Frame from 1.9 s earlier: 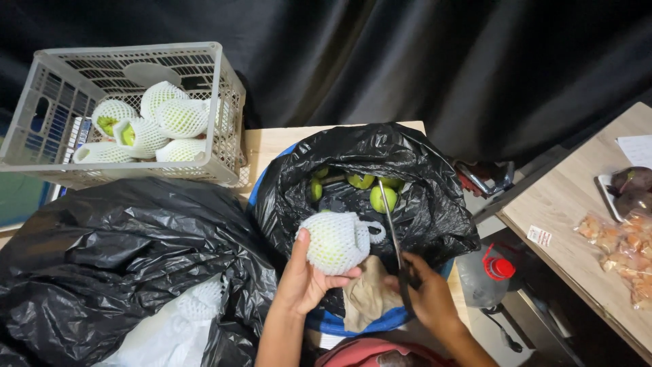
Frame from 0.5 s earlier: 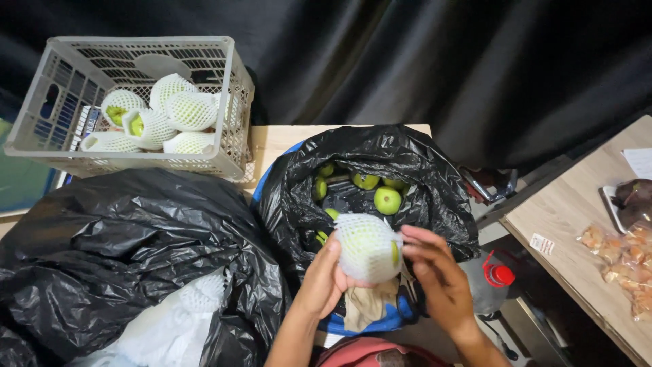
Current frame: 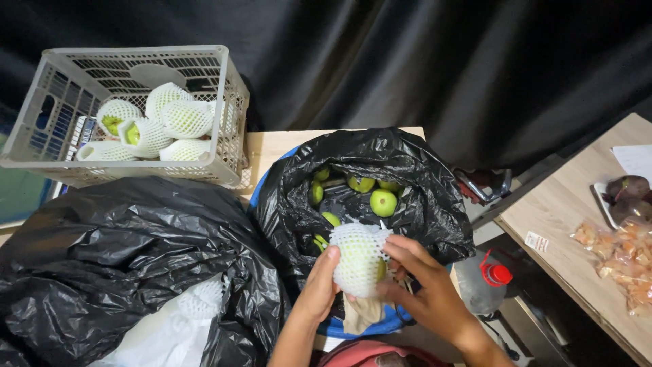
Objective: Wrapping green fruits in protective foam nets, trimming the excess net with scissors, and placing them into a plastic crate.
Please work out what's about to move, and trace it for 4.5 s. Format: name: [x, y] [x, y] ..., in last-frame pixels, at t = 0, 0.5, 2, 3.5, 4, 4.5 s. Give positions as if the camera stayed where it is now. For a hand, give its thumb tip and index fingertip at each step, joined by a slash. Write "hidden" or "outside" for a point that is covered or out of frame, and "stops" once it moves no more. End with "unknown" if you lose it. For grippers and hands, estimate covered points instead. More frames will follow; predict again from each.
green guava in white foam net: [359, 260] [369, 263] [363, 254] [124, 78] [199, 81] [200, 79]
left hand: [338, 248]/[363, 238] [357, 260]/[350, 222] [341, 245]/[352, 223] [104, 61]/[107, 85] [203, 51]/[192, 70] [190, 59]/[170, 61]
right hand: [385, 282]/[383, 248] [376, 297]/[389, 242] [373, 295]/[397, 243] unknown

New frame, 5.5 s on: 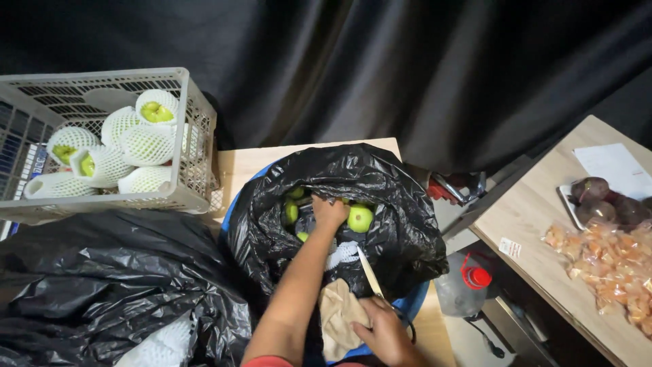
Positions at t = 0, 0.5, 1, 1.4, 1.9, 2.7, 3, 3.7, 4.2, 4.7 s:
beige cloth: [341, 317] [357, 314] [379, 263] [384, 217] [392, 218] [372, 269] [350, 298] [333, 300] [341, 329] outside
large green guava: hidden hidden [335, 204] [321, 178] [356, 223] [362, 278] [343, 263] [326, 283] [311, 265] [334, 267]
left hand: [347, 205]/[339, 211] [362, 201]/[346, 194] [343, 214]/[333, 195] [327, 184]/[319, 169] [364, 251]/[345, 190] [374, 306]/[350, 256] [334, 269]/[318, 238] [311, 277]/[334, 254] [275, 258]/[323, 249] [311, 278]/[302, 282]
right hand: [353, 324]/[359, 303] [376, 304]/[369, 296] [385, 243]/[378, 229] [392, 197]/[403, 169] [394, 245]/[395, 207] [368, 228]/[362, 232] [372, 247]/[362, 244] [346, 228]/[335, 244] [344, 273]/[342, 275] [334, 287]/[343, 246]

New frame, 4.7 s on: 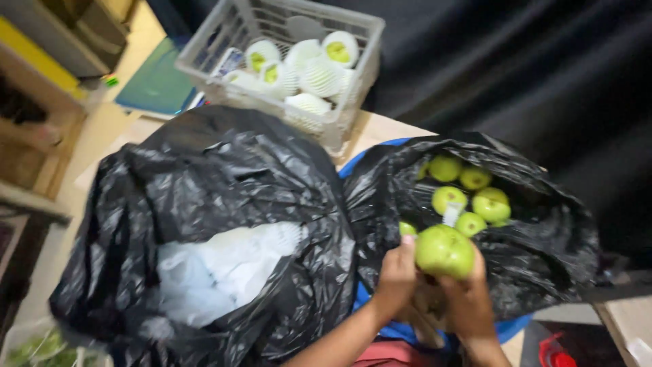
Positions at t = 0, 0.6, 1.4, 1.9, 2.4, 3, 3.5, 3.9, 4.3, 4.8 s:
large green guava: [444, 253] [452, 252] [459, 260] [442, 272] [352, 325] [335, 261] [321, 279] [368, 255] [424, 276] [435, 281]
white foam net sleeve: hidden [231, 252] [205, 255] [229, 235] [270, 188] [238, 321] [236, 301] [336, 312] [351, 281] [376, 263]
crumpled white foam net: hidden hidden [273, 324] [295, 335] [284, 251] [284, 251] [284, 251] [284, 251] hidden hidden
left hand: [413, 252]/[406, 250] [217, 246]/[208, 251] [176, 251]/[181, 249] [177, 238]/[186, 226] [171, 215]/[191, 206] [259, 269]/[254, 252] [214, 260]/[217, 262] [314, 261]/[311, 258] [384, 248]/[377, 234] [409, 253]/[398, 219]
right hand: [441, 270]/[462, 240] [477, 267]/[448, 238] [479, 278]/[461, 241] [462, 299]/[442, 249] [370, 335]/[338, 302] [356, 265]/[330, 242] [340, 286]/[311, 249] [385, 279]/[367, 222] [427, 291]/[424, 239] [448, 290]/[429, 244]

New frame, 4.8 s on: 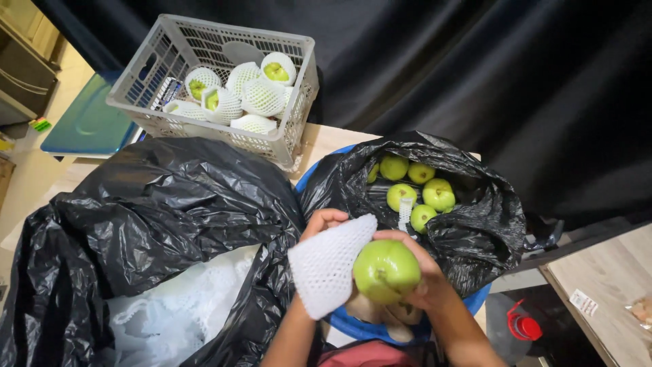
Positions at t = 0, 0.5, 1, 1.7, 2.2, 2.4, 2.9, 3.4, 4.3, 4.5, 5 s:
large green guava: [386, 271] [428, 234] [413, 240] [516, 230] [448, 247] [441, 244] [444, 234] [442, 253] [428, 236] [410, 224] [432, 237]
white foam net sleeve: [328, 265] [361, 212] [380, 175] [412, 235] [422, 212] [416, 208] [427, 220] [443, 250] [423, 229] [404, 216] [428, 228]
left hand: [355, 249]/[343, 220] [335, 239]/[335, 222] [375, 240]/[364, 201] [418, 224]/[407, 196] [428, 215]/[414, 205] [421, 209]/[416, 199] [450, 254]/[464, 247] [406, 227]/[413, 230] [420, 237]/[405, 211] [383, 211]/[404, 205] [402, 224]/[382, 197]
right hand: [397, 278]/[378, 238] [462, 249]/[417, 212] [447, 250]/[403, 219] [566, 245]/[516, 210] [470, 258]/[441, 225] [459, 256]/[441, 224] [459, 248]/[451, 222] [479, 251]/[444, 228] [458, 239]/[438, 222] [440, 249]/[444, 235] [426, 256]/[448, 218]

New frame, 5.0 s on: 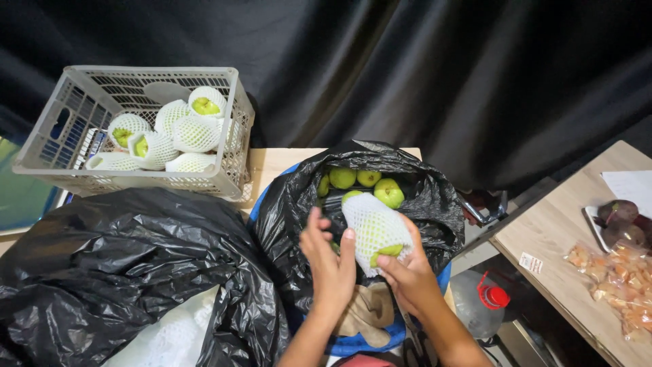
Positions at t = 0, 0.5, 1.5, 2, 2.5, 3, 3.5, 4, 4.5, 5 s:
black-handled scissors: [410, 329] [410, 329] [410, 329] [410, 329] [410, 329] [410, 329] [415, 318] [436, 334] [415, 310] [400, 289]
large green guava: [382, 239] [382, 242] [395, 223] [399, 221] [378, 243] [357, 228] [352, 225] [340, 219] [349, 223] [348, 224]
white foam net sleeve: [377, 230] [375, 225] [397, 231] [401, 230] [388, 250] [363, 224] [360, 221] [347, 216] [357, 222] [356, 225]
left hand: [349, 234]/[327, 211] [398, 265]/[405, 253] [383, 272]/[390, 255] [391, 274]/[394, 258] [355, 214]/[372, 182] [327, 217]/[353, 211] [341, 221]/[341, 210] [328, 214]/[328, 205] [350, 222]/[340, 206] [354, 228]/[335, 203]
right hand: [379, 259]/[394, 216] [383, 257]/[393, 224] [387, 262]/[389, 240] [385, 251]/[379, 229] [369, 256]/[361, 238] [423, 294]/[433, 311] [408, 353]/[426, 330] outside/[437, 342] outside/[390, 304] [411, 343]/[384, 280]

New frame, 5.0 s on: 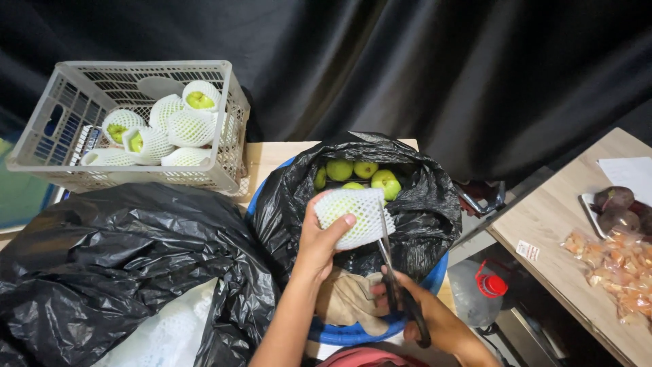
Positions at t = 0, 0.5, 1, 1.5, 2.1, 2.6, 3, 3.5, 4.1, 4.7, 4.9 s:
black-handled scissors: [389, 267] [379, 267] [376, 268] [378, 253] [376, 254] [386, 258] [377, 274] [371, 263] [374, 262] [379, 250] [380, 246]
large green guava: [345, 216] [336, 214] [332, 213] [340, 219] [339, 221] [321, 211] [319, 210] [326, 216] [333, 222] [342, 225] [345, 228]
white foam net sleeve: [354, 216] [342, 213] [337, 212] [344, 217] [343, 219] [327, 209] [324, 208] [331, 215] [339, 221] [347, 224] [350, 227]
left hand: [352, 220]/[333, 195] [342, 214]/[325, 193] [333, 212]/[320, 195] [346, 226]/[330, 196] [346, 232]/[329, 197] [320, 212]/[313, 196] [318, 214]/[307, 189] [326, 219]/[316, 193] [325, 215]/[333, 207] [329, 223]/[344, 218] [332, 226]/[346, 221]
right hand: [410, 331]/[383, 270] [396, 307]/[378, 280] [397, 315]/[375, 287] [391, 300]/[374, 273] [392, 296]/[375, 278] [405, 298]/[382, 283] [377, 327]/[367, 292] [370, 311]/[366, 285] [370, 310]/[366, 282] [377, 302]/[369, 277] [377, 298]/[370, 276]

